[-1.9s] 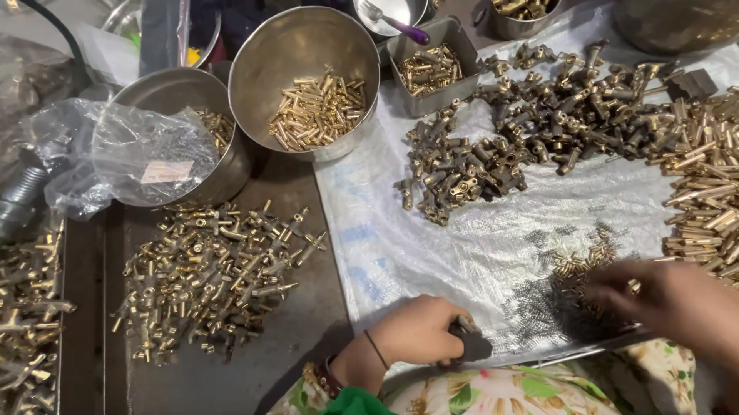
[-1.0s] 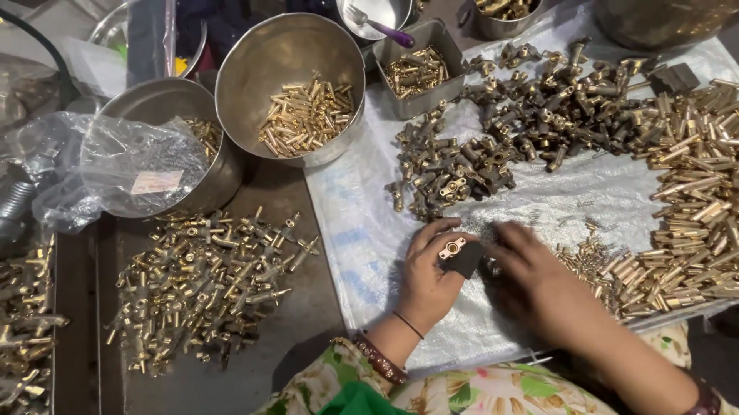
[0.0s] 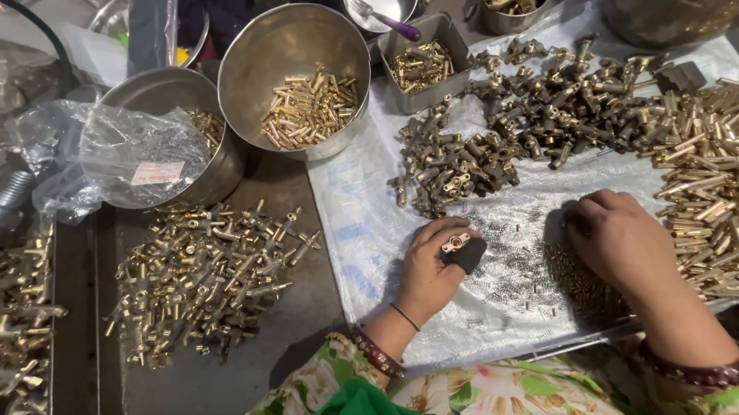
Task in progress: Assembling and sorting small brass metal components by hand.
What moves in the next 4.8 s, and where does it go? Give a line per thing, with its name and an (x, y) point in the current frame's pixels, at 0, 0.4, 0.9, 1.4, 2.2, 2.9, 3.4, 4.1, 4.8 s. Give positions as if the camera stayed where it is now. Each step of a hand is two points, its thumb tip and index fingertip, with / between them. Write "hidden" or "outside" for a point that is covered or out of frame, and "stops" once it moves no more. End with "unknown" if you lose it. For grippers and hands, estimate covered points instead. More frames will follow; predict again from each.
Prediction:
dark brass valve body: (455, 243) (486, 284) (462, 271) (469, 282) (475, 280) (461, 283) (454, 277) (454, 288) (409, 266)
shiny brass spindle: hidden hidden hidden (583, 215) (479, 272) hidden hidden hidden hidden
left hand: (469, 256)/(474, 235) (482, 302)/(492, 277) (476, 287)/(487, 273) (475, 304)/(493, 285) (482, 302)/(491, 288) (467, 257)/(482, 285) (452, 241)/(465, 274) (457, 253)/(469, 275) (411, 238)/(418, 254)
right hand: (569, 227)/(570, 210) (521, 284)/(515, 262) (615, 209)/(610, 180) (569, 225)/(564, 200) (491, 268)/(489, 262) (528, 235)/(524, 222) (485, 269)/(480, 258) (474, 286)/(473, 271) (477, 239)/(478, 228)

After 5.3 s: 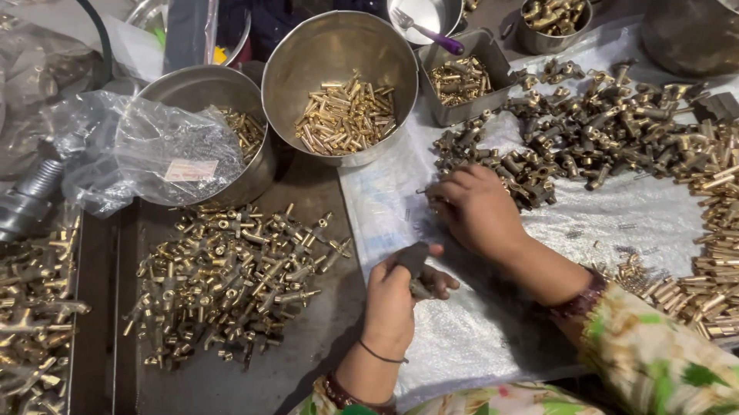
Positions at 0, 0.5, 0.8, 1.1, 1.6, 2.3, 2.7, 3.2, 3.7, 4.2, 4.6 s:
dark brass valve body: (421, 287) (435, 294) (443, 298) (452, 303) (465, 310) hidden hidden (478, 328) (471, 321) (468, 319) (474, 328)
dark brass valve body: (432, 196) (411, 240) (446, 266) (468, 288) (487, 293) (496, 300) (496, 304) (495, 315) (483, 303) (482, 305) (489, 325)
left hand: (417, 247)/(436, 254) (411, 260)/(413, 231) (447, 284)/(449, 254) (470, 305)/(473, 269) (497, 308)/(506, 294) (496, 322)/(511, 302) (491, 327)/(508, 310) (497, 299)/(512, 311) (485, 270)/(499, 303) (479, 270)/(494, 294) (499, 297)/(511, 316)
right hand: (442, 211)/(439, 197) (425, 229)/(415, 215) (469, 251)/(464, 235) (494, 294)/(491, 281) (706, 244)/(711, 236) (524, 285)/(514, 277) (523, 296)/(516, 286) (621, 252)/(618, 234) (584, 258)/(582, 239) (502, 306)/(499, 286) (552, 205)/(554, 185)

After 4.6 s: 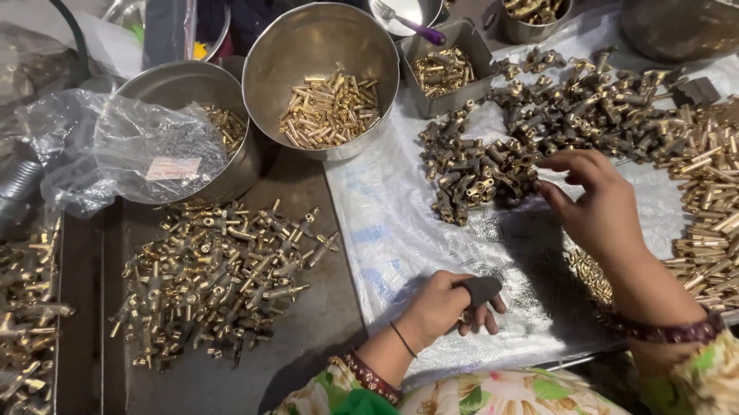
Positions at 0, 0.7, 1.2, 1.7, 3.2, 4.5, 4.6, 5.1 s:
dark brass valve body: (463, 317) (458, 324) (461, 329) (464, 333) (466, 338) (463, 333) (463, 333) (463, 325)
dark brass valve body: hidden (542, 181) (496, 315) (486, 281) (487, 298) (484, 295) (489, 313) (481, 304)
left hand: (487, 285)/(499, 304) (484, 294)/(502, 283) (492, 337)/(507, 336) (490, 297)/(500, 294) (486, 319)/(511, 303) (487, 308)/(497, 299) (491, 297)/(504, 300) (483, 282)/(497, 301)
right hand: (536, 193)/(537, 172) (544, 197)/(545, 184) (459, 266)/(457, 247) (512, 265)/(504, 256) (695, 224)/(713, 203) (508, 296)/(495, 280) (513, 305)/(501, 286) (572, 253)/(570, 240)

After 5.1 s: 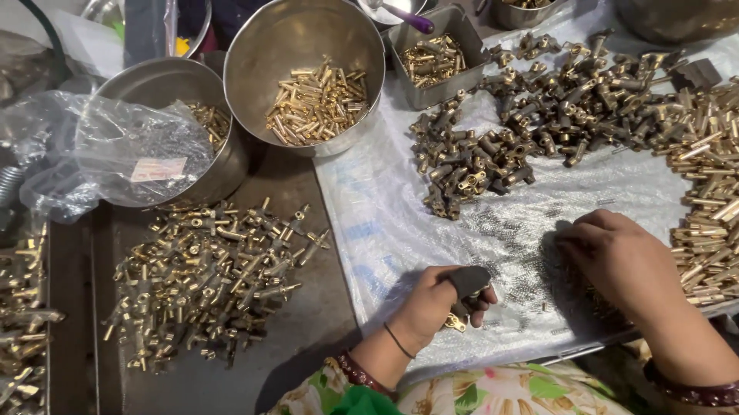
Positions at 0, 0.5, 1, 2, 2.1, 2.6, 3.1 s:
dark brass valve body: (473, 300) (456, 289) (461, 296) hidden hidden hidden hidden
dark brass valve body: hidden hidden hidden (535, 186) (524, 181) (451, 268) (457, 271)
left hand: (475, 278)/(489, 297) (456, 252)/(474, 272) (464, 263)/(476, 283) (387, 245)/(365, 215) (456, 302)/(468, 261) (459, 267)/(466, 264) (459, 290)/(469, 266)
right hand: (566, 247)/(564, 234) (490, 285)/(485, 271) (486, 293)/(485, 278) (527, 190)/(528, 172) (522, 187)/(522, 168) (486, 233)/(481, 214) (479, 265)/(472, 251)

